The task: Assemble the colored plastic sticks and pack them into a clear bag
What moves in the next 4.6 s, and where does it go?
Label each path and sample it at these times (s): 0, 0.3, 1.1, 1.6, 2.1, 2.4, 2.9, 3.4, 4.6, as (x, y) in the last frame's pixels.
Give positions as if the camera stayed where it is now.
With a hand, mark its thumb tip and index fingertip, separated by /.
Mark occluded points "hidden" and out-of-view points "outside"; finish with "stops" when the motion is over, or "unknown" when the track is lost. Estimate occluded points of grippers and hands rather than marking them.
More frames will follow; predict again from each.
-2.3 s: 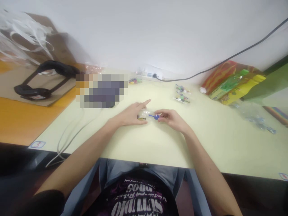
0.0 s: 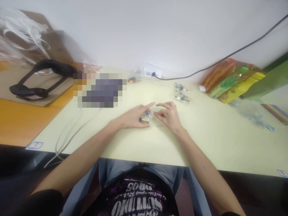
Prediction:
red plastic stick: hidden hidden hidden (162, 114) (161, 112) (162, 105) (165, 103) (166, 105) (164, 103)
left hand: (149, 125)/(155, 102) (149, 126)/(155, 103) (151, 128)/(158, 105) (150, 126)/(156, 104) (148, 124)/(154, 103) (148, 123)/(154, 102) (146, 123)/(151, 101) (147, 122)/(153, 102) (147, 119)/(148, 101)
right hand: (154, 114)/(155, 116) (154, 115)/(155, 115) (153, 114)/(155, 114) (162, 111)/(163, 109) (162, 113)/(163, 114) (164, 106)/(164, 106) (168, 104)/(170, 103) (166, 106)/(170, 105) (164, 106)/(165, 108)

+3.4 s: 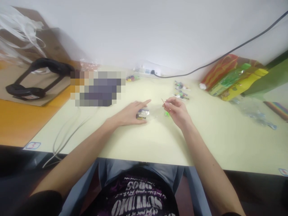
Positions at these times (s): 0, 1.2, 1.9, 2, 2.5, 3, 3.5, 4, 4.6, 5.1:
red plastic stick: (165, 104) (162, 101) (159, 101) (158, 100) (157, 108) (149, 113) (142, 111) hidden hidden hidden
green plastic stick: (166, 114) (166, 114) (166, 114) (166, 114) (166, 114) (166, 114) (166, 114) (167, 110) (164, 107) (159, 109)
left hand: (146, 121)/(151, 101) (146, 118)/(147, 99) (145, 119)/(146, 102) (145, 118)/(146, 102) (144, 119)/(146, 100) (149, 123)/(152, 104) (146, 120)/(148, 101) (144, 116)/(144, 97) (145, 117)/(146, 99) (145, 118)/(147, 99)
right hand: (165, 104)/(169, 103) (163, 105)/(164, 107) (161, 106)/(161, 107) (161, 108)/(161, 106) (164, 109)/(162, 111) (154, 115)/(150, 117) (166, 107)/(168, 111) (170, 112)/(167, 111) (170, 105)/(166, 104) (165, 108)/(165, 109)

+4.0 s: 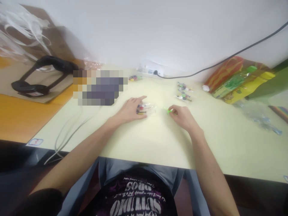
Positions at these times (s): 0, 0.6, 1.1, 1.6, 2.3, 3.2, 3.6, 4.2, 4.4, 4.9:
clear bag of colored sticks: (144, 109) (145, 111) (145, 111) (148, 114) (147, 113) (147, 114) (147, 114) (148, 115) (148, 115) (145, 116)
green plastic stick: (170, 111) (168, 108) (163, 110) (149, 116) (147, 117) (147, 116) (146, 117) (145, 117) (145, 118) hidden
left hand: (146, 116)/(146, 98) (146, 117)/(148, 99) (147, 118)/(149, 99) (151, 124)/(155, 104) (149, 122)/(153, 102) (150, 122)/(154, 103) (149, 122)/(154, 103) (150, 123)/(156, 105) (151, 125)/(155, 105) (146, 108)/(149, 100)
right hand: (172, 113)/(169, 112) (173, 106)/(168, 106) (167, 109)/(167, 111) (153, 116)/(154, 118) (157, 115)/(156, 116) (158, 117)/(157, 118) (154, 117)/(154, 119) (152, 118)/(153, 120) (154, 116)/(155, 118) (153, 123)/(153, 126)

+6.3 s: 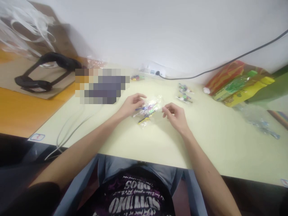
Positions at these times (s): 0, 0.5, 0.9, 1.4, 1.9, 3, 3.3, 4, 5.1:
clear bag of colored sticks: (148, 112) (148, 118) (148, 118) (149, 120) (150, 120) (145, 119) (145, 118) (149, 116) (170, 109)
left hand: (146, 103)/(146, 99) (149, 105)/(148, 108) (149, 105)/(146, 108) (149, 105)/(147, 107) (149, 105)/(148, 107) (146, 104)/(146, 105) (146, 102)/(146, 104) (146, 101)/(144, 104) (143, 96)/(147, 92)
right hand: (163, 108)/(164, 112) (162, 109)/(163, 114) (161, 110)/(165, 115) (161, 110)/(165, 107) (161, 109)/(166, 109) (161, 111)/(164, 109) (162, 109)/(165, 107) (163, 107)/(161, 106) (181, 110)/(182, 110)

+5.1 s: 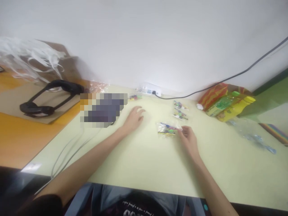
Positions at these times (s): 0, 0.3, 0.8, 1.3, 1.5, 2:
clear bag of colored sticks: (168, 129) (174, 124) (179, 119) (184, 124) stops
clear packet of colored stick parts: (135, 98) (137, 98) (143, 116) (149, 131) (150, 138) (152, 138)
left hand: (142, 116)/(146, 112) (142, 105)/(142, 101) (144, 125)/(145, 122) (152, 144)/(153, 128) (150, 147)/(149, 128) (147, 144)/(148, 128)
right hand: (178, 130)/(180, 129) (181, 129)/(185, 122) (177, 128)/(180, 121) (168, 131)/(168, 123) (156, 132)/(156, 124) (164, 132)/(162, 127)

